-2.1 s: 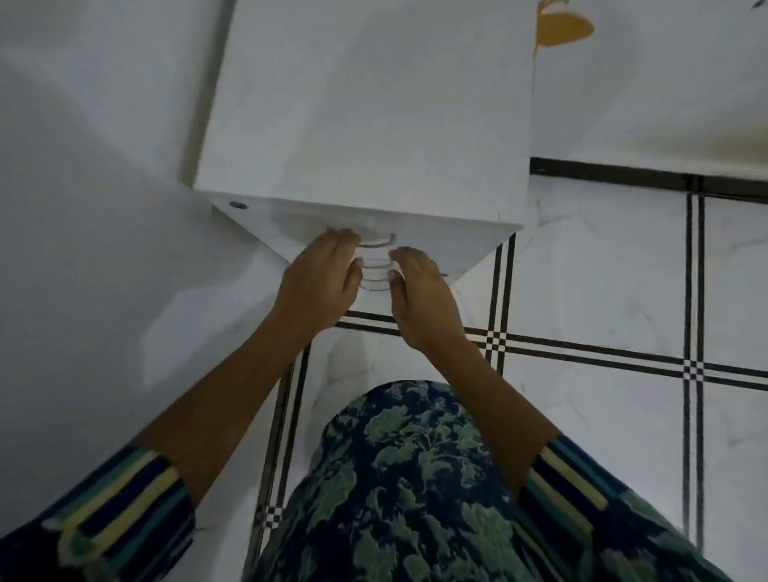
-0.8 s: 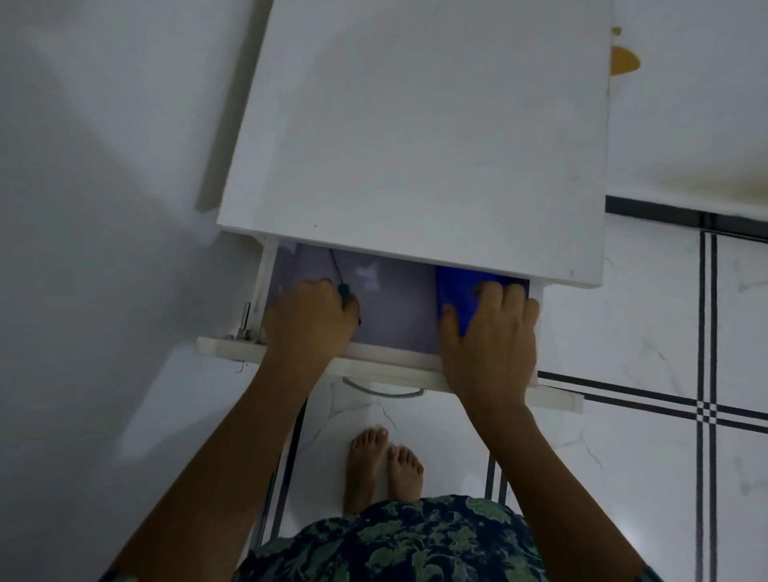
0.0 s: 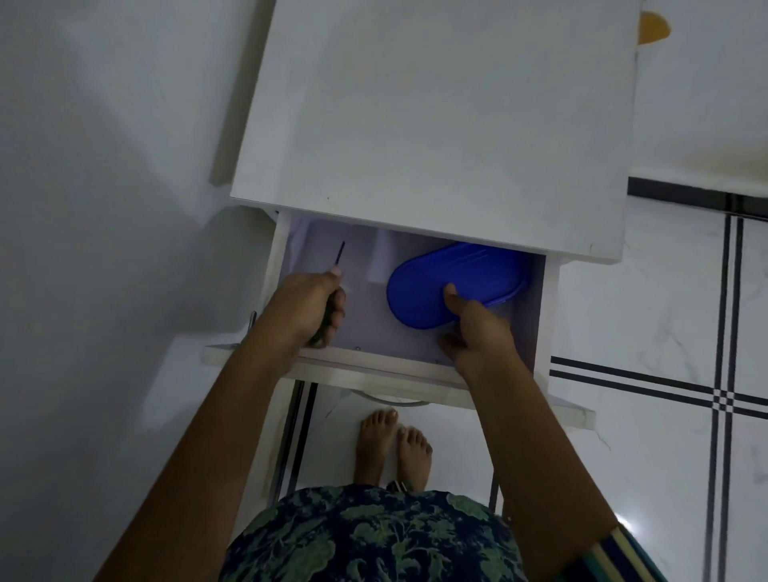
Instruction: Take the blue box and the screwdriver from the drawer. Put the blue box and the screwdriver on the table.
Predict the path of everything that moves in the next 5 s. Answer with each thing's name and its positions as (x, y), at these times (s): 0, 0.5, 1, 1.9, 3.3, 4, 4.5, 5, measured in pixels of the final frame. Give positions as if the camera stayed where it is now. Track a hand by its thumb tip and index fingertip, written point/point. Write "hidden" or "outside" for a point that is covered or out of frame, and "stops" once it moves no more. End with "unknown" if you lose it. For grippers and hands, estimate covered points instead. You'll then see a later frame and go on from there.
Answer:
white drawer with metal handle: (402, 322) (402, 322) (370, 298) (401, 245) hidden hidden hidden hidden
oval box with blue lid: (456, 284) (416, 314) (444, 281) (478, 266) hidden hidden hidden outside
green-handled screwdriver: (330, 292) (301, 294) (306, 244) (353, 244) hidden hidden hidden outside
left hand: (340, 268)/(345, 303) (299, 282)/(315, 317) (310, 245)/(326, 270) (357, 249)/(377, 245) unknown
right hand: (442, 288)/(455, 304) (439, 318)/(444, 315) (472, 280)/(468, 244) (513, 273)/(519, 232) unknown

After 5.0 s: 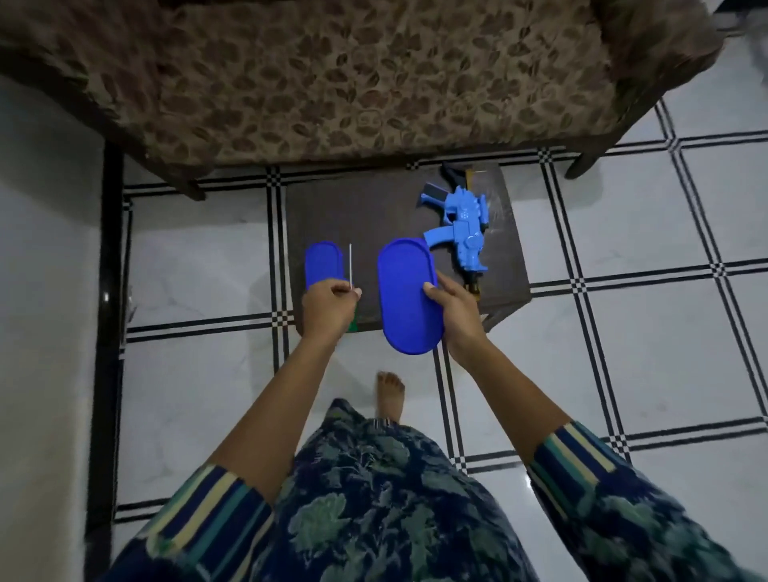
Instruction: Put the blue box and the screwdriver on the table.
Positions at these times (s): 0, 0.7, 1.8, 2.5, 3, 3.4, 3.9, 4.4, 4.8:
oval box with blue lid: (409, 296) (407, 263) stops
green-handled screwdriver: (352, 290) (370, 271) hidden (368, 275) stops
left hand: (358, 287)/(355, 289) (374, 272)/(368, 273) (410, 210)/(410, 204) (680, 222)/(658, 214) (692, 96)/(663, 103) (648, 5)/(621, 20) (542, 20)/(526, 40) (489, 115)/(476, 139) (470, 151)/(467, 172)
right hand: (425, 286)/(426, 271) (419, 255)/(420, 249) (490, 225)/(497, 211) outside/(761, 235) outside outside outside (453, 60)/(432, 82) (417, 136)/(410, 163)

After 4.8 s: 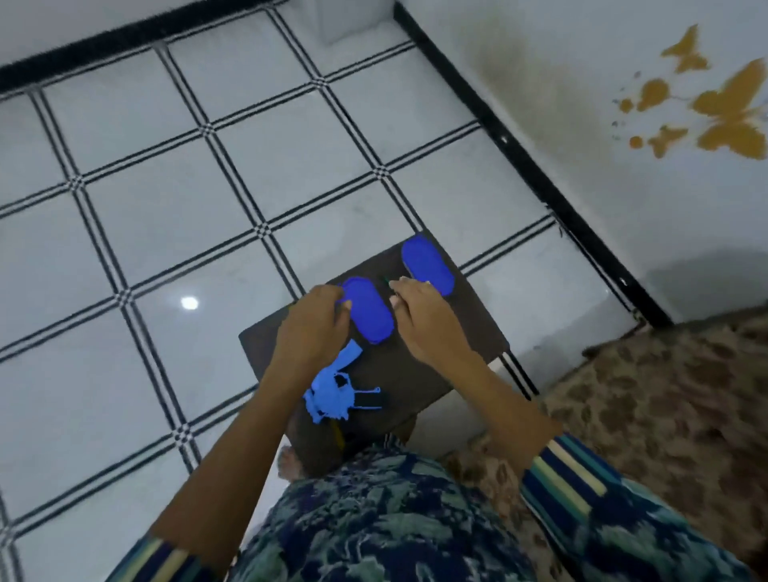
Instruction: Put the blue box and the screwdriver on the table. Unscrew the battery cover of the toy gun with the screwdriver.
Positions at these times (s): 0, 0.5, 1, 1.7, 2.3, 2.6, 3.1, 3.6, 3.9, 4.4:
green-handled screwdriver: (394, 293) (394, 293) (394, 293) (394, 293) (394, 293) (394, 293) (394, 293) (394, 293) (391, 341) (376, 346)
left hand: (345, 303)/(341, 299) (323, 330)/(319, 326) (382, 328)/(371, 320) (369, 320)/(361, 311) (396, 359)/(384, 349) (419, 371)/(412, 370) (399, 356)/(396, 355) (385, 365)/(381, 362) (361, 376)/(357, 373) (359, 382)/(353, 379)
right hand: (398, 298)/(394, 285) (370, 306)/(365, 295) (400, 307)/(393, 298) (386, 309)/(380, 300) (402, 345)/(393, 331) (429, 364)/(420, 346) (403, 328)/(399, 312) (396, 355)/(407, 360) (391, 354)/(403, 356) (384, 375)/(386, 371)

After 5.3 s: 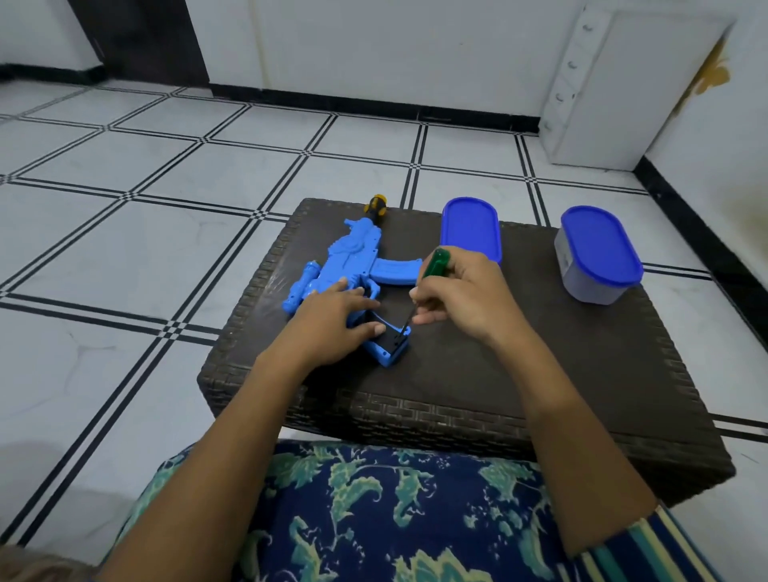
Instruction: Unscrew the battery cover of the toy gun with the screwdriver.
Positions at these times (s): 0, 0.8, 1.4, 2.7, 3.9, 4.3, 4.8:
green-handled screwdriver: (422, 294) (404, 285) (414, 292) (411, 298) (407, 300) stops
left hand: (381, 324)/(379, 296) (385, 313)/(382, 303) (385, 312)/(381, 303) (387, 309)/(380, 305) (395, 324)/(380, 310) (396, 330)/(383, 309) (396, 330)/(381, 311)
right hand: (416, 293)/(424, 289) (391, 288)/(385, 243) (399, 260)/(410, 248) (401, 255)/(402, 239) (401, 257)/(398, 244) (407, 255)/(407, 239) (391, 261)/(396, 246)

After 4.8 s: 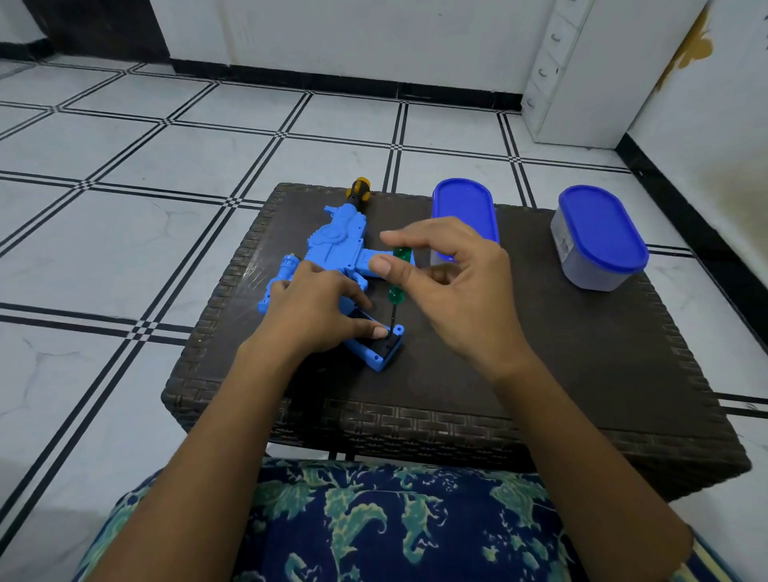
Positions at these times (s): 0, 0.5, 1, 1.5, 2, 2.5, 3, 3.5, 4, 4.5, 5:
left hand: (389, 329)/(371, 307) (387, 323)/(372, 307) (384, 311)/(372, 289) (376, 307)/(349, 257) stops
right hand: (383, 254)/(388, 236) (383, 255)/(390, 236) (393, 253)/(403, 239) (385, 257)/(398, 244) (389, 257)/(395, 240) (390, 253)/(394, 228) (399, 251)/(394, 229) (404, 248)/(396, 234) (400, 256)/(400, 235) (401, 256)/(389, 236) (399, 258)/(398, 244)

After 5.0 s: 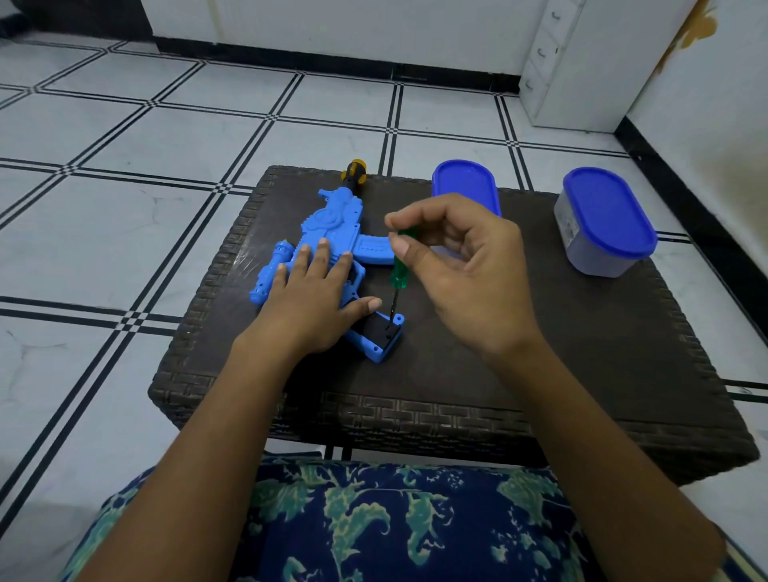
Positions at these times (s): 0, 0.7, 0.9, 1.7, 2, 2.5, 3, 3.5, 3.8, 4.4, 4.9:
right hand: (400, 243)/(398, 228) (384, 245)/(396, 220) (389, 242)/(406, 225) (382, 247)/(402, 231) (398, 238)/(401, 226) (400, 242)/(399, 229) (400, 236)/(401, 227) (396, 242)/(408, 219) (387, 245)/(395, 220) (396, 236)/(395, 217) (394, 243)/(398, 214)

